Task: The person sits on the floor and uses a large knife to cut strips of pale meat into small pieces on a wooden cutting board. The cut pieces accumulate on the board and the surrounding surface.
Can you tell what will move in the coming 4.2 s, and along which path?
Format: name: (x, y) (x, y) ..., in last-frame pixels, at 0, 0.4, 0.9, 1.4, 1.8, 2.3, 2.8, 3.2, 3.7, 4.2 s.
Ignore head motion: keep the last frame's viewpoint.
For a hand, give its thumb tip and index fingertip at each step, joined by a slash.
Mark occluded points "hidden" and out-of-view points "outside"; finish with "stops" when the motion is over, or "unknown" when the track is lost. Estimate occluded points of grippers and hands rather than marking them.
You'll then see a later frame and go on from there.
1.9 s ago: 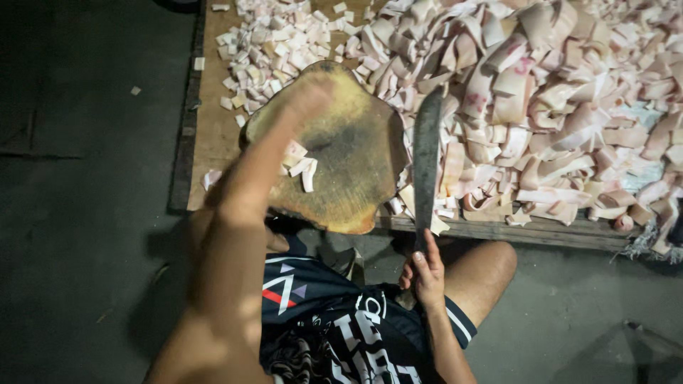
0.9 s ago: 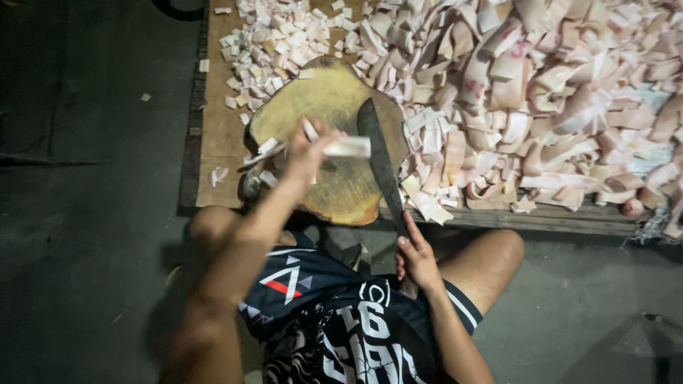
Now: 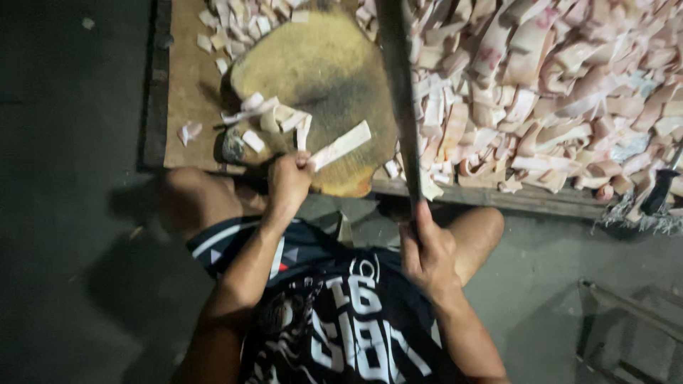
large knife: (403, 107) (368, 118) (359, 150) (348, 139) (379, 114) (359, 126) (348, 141) (446, 122) (388, 166) (386, 167)
long pale meat strip: (341, 145) (338, 143) (343, 158) (338, 152) (341, 148) (339, 162) hidden hidden hidden hidden
cream-colored meat strip: (277, 116) (277, 116) (277, 116) (277, 116) (277, 116) (277, 116) (277, 116) (277, 116) (277, 116) (307, 117)
left hand: (313, 164)/(308, 155) (316, 164)/(315, 159) (318, 161)/(320, 156) (323, 160)/(323, 154) (327, 160)/(327, 154) (326, 154)/(325, 146) (305, 154)/(302, 147) (372, 117)/(364, 111) (302, 59)/(300, 61) (304, 120)/(302, 115)
right hand: (407, 227)/(422, 198) (388, 211)/(395, 181) (379, 218)/(381, 188) (377, 228)/(378, 196) (398, 239)/(405, 207) (384, 229)/(390, 201) (375, 224)/(379, 196) (422, 232)/(445, 204) (392, 233)/(407, 203) (395, 231)/(397, 209)

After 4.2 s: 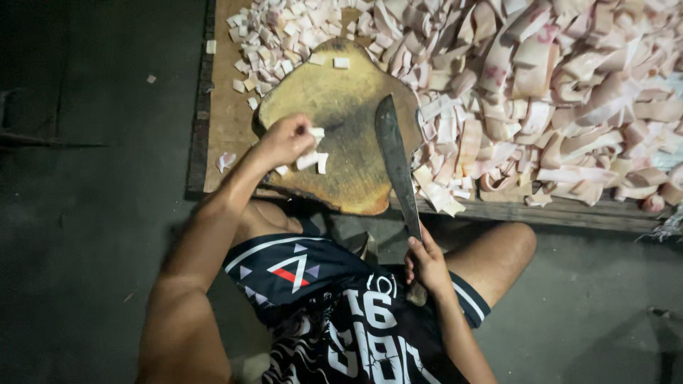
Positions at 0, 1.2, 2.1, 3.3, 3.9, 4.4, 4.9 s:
large knife: (399, 179) (387, 136) (371, 150) (362, 157) (354, 155) (351, 163) (440, 141)
cream-colored meat strip: (313, 137) (364, 170) (356, 170) (351, 176) (355, 178) (350, 177) (336, 179)
left hand: (316, 140)/(314, 136) (340, 185)/(331, 178) (334, 179)/(330, 174) (342, 181)/(339, 177) (346, 181)/(344, 179) (346, 179)/(346, 178) (326, 176)/(331, 171)
right hand: (411, 242)/(413, 220) (419, 237)/(424, 206) (404, 232)/(403, 201) (391, 236)/(393, 206) (387, 246)/(389, 218) (388, 246)/(387, 216) (433, 243)/(453, 213)

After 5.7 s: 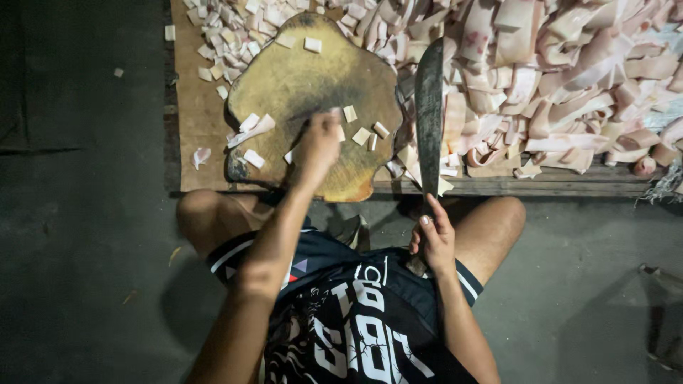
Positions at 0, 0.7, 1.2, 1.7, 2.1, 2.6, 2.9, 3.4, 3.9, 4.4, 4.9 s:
large knife: (429, 137) (426, 133) (393, 140) (392, 154) (392, 152) (346, 142) (354, 112) (355, 118) (354, 140) (333, 137) (331, 129)
narrow pinkish meat strip: (252, 132) hidden hidden (275, 121) (359, 123) (337, 145) (341, 143) (338, 140) (346, 154) (337, 146) (340, 147)
left hand: (342, 113)/(331, 120) (302, 17)/(303, 14) (276, 10)/outside (279, 124)/(275, 115) (343, 139)/(344, 130) (327, 153)/(324, 145) (323, 151)/(322, 148) (326, 151)/(329, 150) (330, 152)/(331, 148) (331, 150)/(331, 147) (309, 159)/(309, 150)
right hand: (424, 218)/(429, 195) (421, 218)/(425, 195) (404, 218)/(406, 195) (406, 224)/(416, 190) (410, 220)/(418, 189) (384, 217)/(383, 185) (398, 219)/(399, 187) (396, 214)/(397, 183) (382, 211)/(382, 179) (376, 217)/(371, 185) (375, 220)/(369, 188)

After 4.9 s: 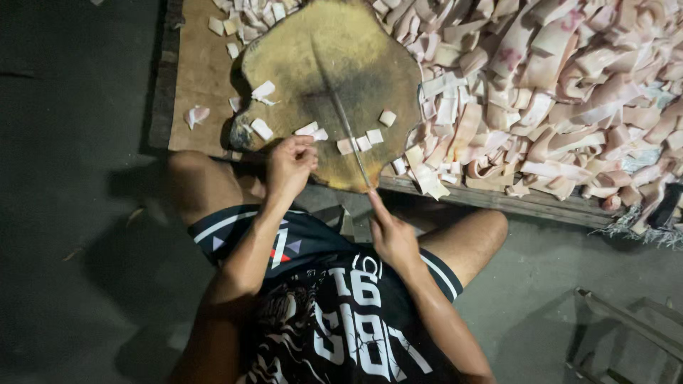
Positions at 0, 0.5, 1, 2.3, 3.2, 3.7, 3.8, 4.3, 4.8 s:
large knife: (346, 128) (389, 118) (425, 144) (380, 149) (379, 141) (389, 138) (390, 139) (391, 131) (391, 141)
left hand: (313, 153)/(314, 144) (372, 146)/(348, 114) (335, 27)/(331, 9) (308, 85)/(292, 80) (252, 54)/(247, 40) (253, 111)/(256, 105) (241, 113)/(241, 102) (272, 109)/(273, 105) (245, 118)/(240, 118)
right hand: (374, 225)/(374, 193) (397, 224)/(410, 193) (415, 228)/(434, 199) (398, 211)/(404, 182) (397, 203)/(404, 177) (405, 203)/(410, 176) (406, 203)/(412, 177) (407, 199)/(414, 175) (407, 205)/(414, 180)

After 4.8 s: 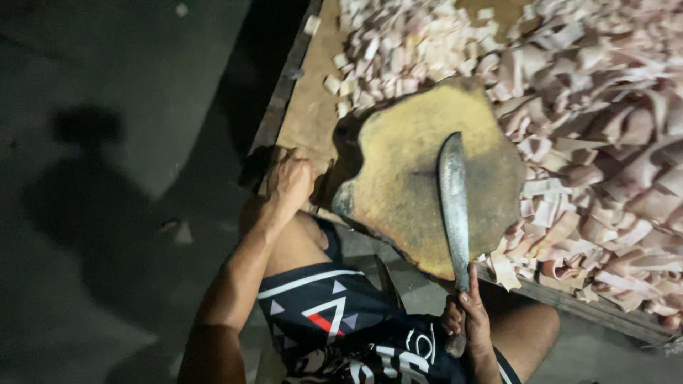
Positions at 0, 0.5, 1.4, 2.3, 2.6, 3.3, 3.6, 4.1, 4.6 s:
large knife: (455, 219) (438, 227) (430, 233) (417, 267) (411, 251) (448, 231) (435, 232) (430, 226) (440, 231)
bunch of pinkish meat strips: hidden hidden hidden (477, 66) (546, 45) (390, 208) (391, 199) stops
handful of pale meat strips: hidden hidden hidden hidden hidden hidden (504, 83) (507, 83) (530, 128)
left hand: (312, 169)/(307, 167) (317, 147)/(317, 147) (506, 239)/(515, 233) (496, 78)/(471, 77) (564, 66)/(556, 61) (430, 203)/(420, 198) (482, 125)/(495, 87) (518, 86)/(514, 73) (511, 154)/(504, 126)
right hand: (464, 294)/(471, 264) (449, 299)/(455, 266) (441, 306)/(457, 275) (426, 309)/(446, 288) (433, 306)/(427, 269) (450, 305)/(459, 270) (447, 304)/(452, 272) (446, 297)/(446, 264) (450, 299)/(452, 263)

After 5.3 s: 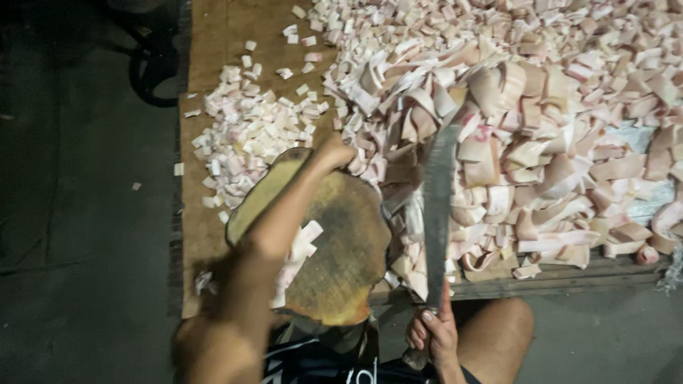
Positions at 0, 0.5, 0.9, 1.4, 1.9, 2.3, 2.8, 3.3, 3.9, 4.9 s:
large knife: (435, 224) (436, 221) (407, 230) (424, 221) (406, 230) (372, 240) (361, 252) (364, 246) (369, 250) (317, 243)
handful of whitish meat strips: (357, 155) (346, 126) (285, 219) (275, 217) (266, 215) stops
short pinkish meat piece: hidden hidden hidden hidden (334, 154) (293, 247) (306, 252) (332, 218) (287, 172) hidden
flat pale meat strip: hidden hidden hidden hidden hidden hidden hidden hidden (289, 256) (324, 266)
left hand: (352, 151)/(348, 148) (350, 135)/(344, 134) (288, 231)/(277, 222) (346, 165)/(341, 158) (321, 159)/(316, 162) (272, 255)/(271, 245) (290, 276)/(294, 267) (326, 231)/(321, 222) (295, 197)/(289, 166) (308, 274)/(308, 267)
right hand: (427, 315)/(447, 279) (429, 307)/(445, 274) (413, 315)/(425, 277) (420, 311)/(436, 276) (412, 315)/(423, 276) (387, 318)/(397, 277) (375, 326)/(388, 283) (379, 315)/(390, 273) (388, 313)/(392, 276) (349, 323)/(347, 292)

